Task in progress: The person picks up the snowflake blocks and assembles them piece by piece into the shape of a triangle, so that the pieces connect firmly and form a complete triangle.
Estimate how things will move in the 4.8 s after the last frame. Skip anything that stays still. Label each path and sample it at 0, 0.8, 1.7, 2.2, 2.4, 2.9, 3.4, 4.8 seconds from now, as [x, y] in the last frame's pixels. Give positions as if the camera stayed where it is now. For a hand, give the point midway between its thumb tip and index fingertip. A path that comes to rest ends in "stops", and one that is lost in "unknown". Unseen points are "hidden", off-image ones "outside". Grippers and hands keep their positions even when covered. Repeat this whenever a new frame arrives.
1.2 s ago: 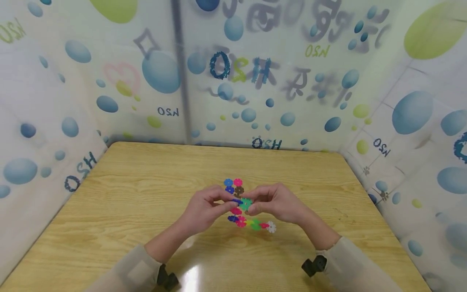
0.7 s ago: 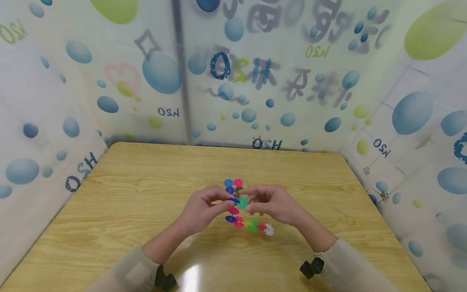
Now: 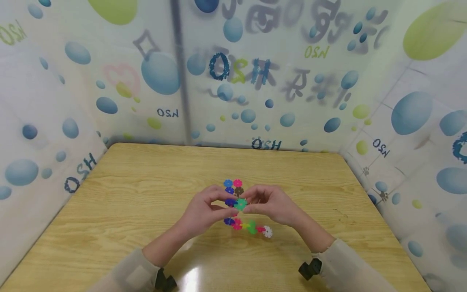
multicolored snowflake block chain: [237, 223] [238, 221] [229, 216] [229, 217] [228, 218] [229, 218] [231, 219] [235, 223]
green snowflake block: [241, 204] [240, 203] [233, 199] [232, 198] [232, 199] [233, 200] [234, 199] [237, 199]
brown snowflake block: hidden hidden hidden [239, 201] [241, 204] [243, 204] [248, 196] [246, 198]
left hand: [234, 206] [235, 204] [228, 200] [227, 200] [227, 200] [227, 202] [229, 201] [232, 200]
right hand: [238, 204] [238, 204] [238, 201] [238, 204] [238, 204] [240, 204] [245, 195] [244, 197]

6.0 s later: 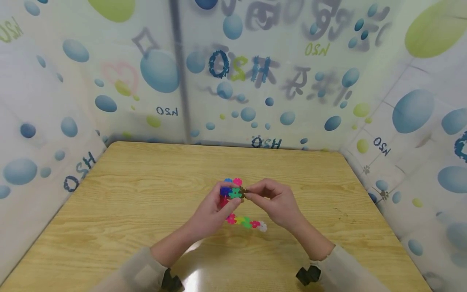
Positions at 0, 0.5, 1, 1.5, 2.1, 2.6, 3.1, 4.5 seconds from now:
green snowflake block: [236, 193] [235, 193] [236, 191] [238, 195] [229, 193] stops
brown snowflake block: [243, 193] [243, 193] [245, 191] [246, 193] [238, 193] stops
right hand: [243, 194] [242, 196] [244, 193] [245, 196] [249, 188] [246, 184] [241, 190] [239, 196]

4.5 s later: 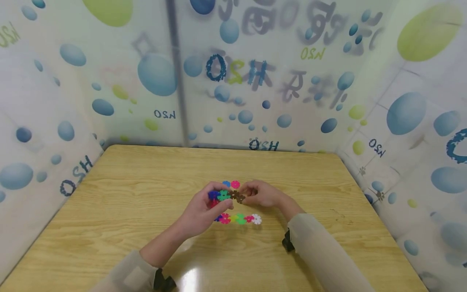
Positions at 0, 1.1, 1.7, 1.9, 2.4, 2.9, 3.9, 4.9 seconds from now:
multicolored snowflake block chain: [225, 218] [226, 219] [228, 222] [229, 223] [230, 224] [230, 226] [231, 228] [224, 218]
brown snowflake block: [233, 195] [236, 196] [239, 199] [240, 200] [240, 200] [239, 203] [240, 203] [231, 195]
brown snowflake block: [240, 198] [253, 197] [250, 199] [250, 199] [249, 200] [247, 203] [248, 204] [240, 196]
left hand: [227, 196] [229, 198] [232, 201] [232, 201] [233, 203] [233, 206] [234, 207] [226, 197]
right hand: [237, 198] [250, 196] [249, 197] [247, 198] [246, 198] [246, 203] [244, 204] [241, 184]

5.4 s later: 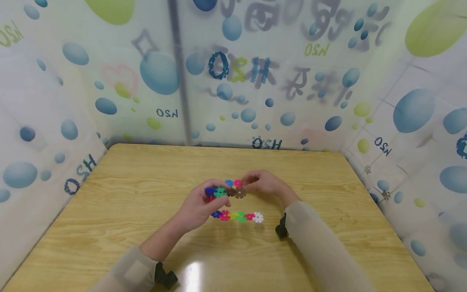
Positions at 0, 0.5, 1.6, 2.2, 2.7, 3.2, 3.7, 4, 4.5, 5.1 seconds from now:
pink snowflake block: [238, 183] [239, 183] [243, 186] [253, 185] [253, 194] [252, 194] stops
left hand: [225, 193] [228, 195] [228, 196] [228, 195] [228, 195] [228, 196] [234, 196] stops
right hand: [238, 184] [237, 189] [239, 187] [252, 184] [254, 194] [252, 194] [252, 196] stops

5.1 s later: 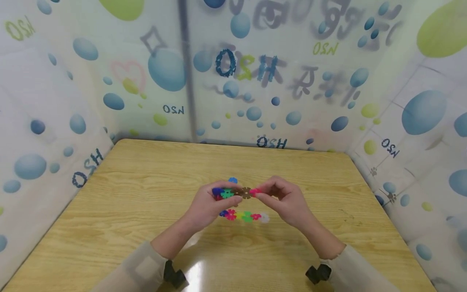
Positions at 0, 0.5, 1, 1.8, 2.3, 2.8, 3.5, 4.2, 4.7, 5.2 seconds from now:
brown snowflake block: [246, 193] [239, 187] [238, 187] [241, 189] [241, 190] stops
dark blue snowflake block: hidden hidden hidden [238, 195] [239, 196] [242, 196] [257, 186] [267, 192] stops
left hand: [238, 193] [231, 188] [229, 188] [232, 189] [233, 190] [232, 191] [232, 191] [233, 192] stops
right hand: [254, 195] [256, 178] [240, 184] [236, 193] [235, 191] [238, 192] [253, 187] [266, 192] [265, 193] [262, 193]

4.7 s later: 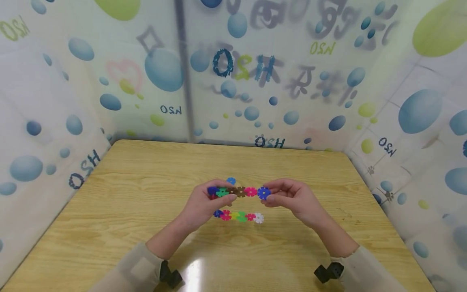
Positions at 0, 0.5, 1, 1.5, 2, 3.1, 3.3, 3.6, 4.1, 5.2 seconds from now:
green snowflake block: [223, 193] [223, 193] [222, 193] [221, 194] [217, 190] stops
brown snowflake block: [232, 191] [233, 192] [233, 192] [232, 192] [227, 189] stops
brown snowflake block: [241, 192] [242, 192] [241, 193] [240, 193] [236, 189] stops
pink snowflake block: [251, 192] [252, 192] [251, 194] [250, 193] [245, 190] [243, 186] [243, 186] stops
dark blue snowflake block: [263, 193] [262, 193] [261, 196] [260, 195] [256, 191] [252, 187] [254, 188] [254, 189] stops
light blue snowflake block: [231, 181] [231, 181] [231, 181] [231, 181] [231, 181] [231, 181] [231, 181] [230, 180] hidden [251, 182]
right hand: [263, 193] [260, 193] [257, 195] [256, 194] [258, 187] [236, 182] [233, 184] [231, 186] [234, 190] [242, 188]

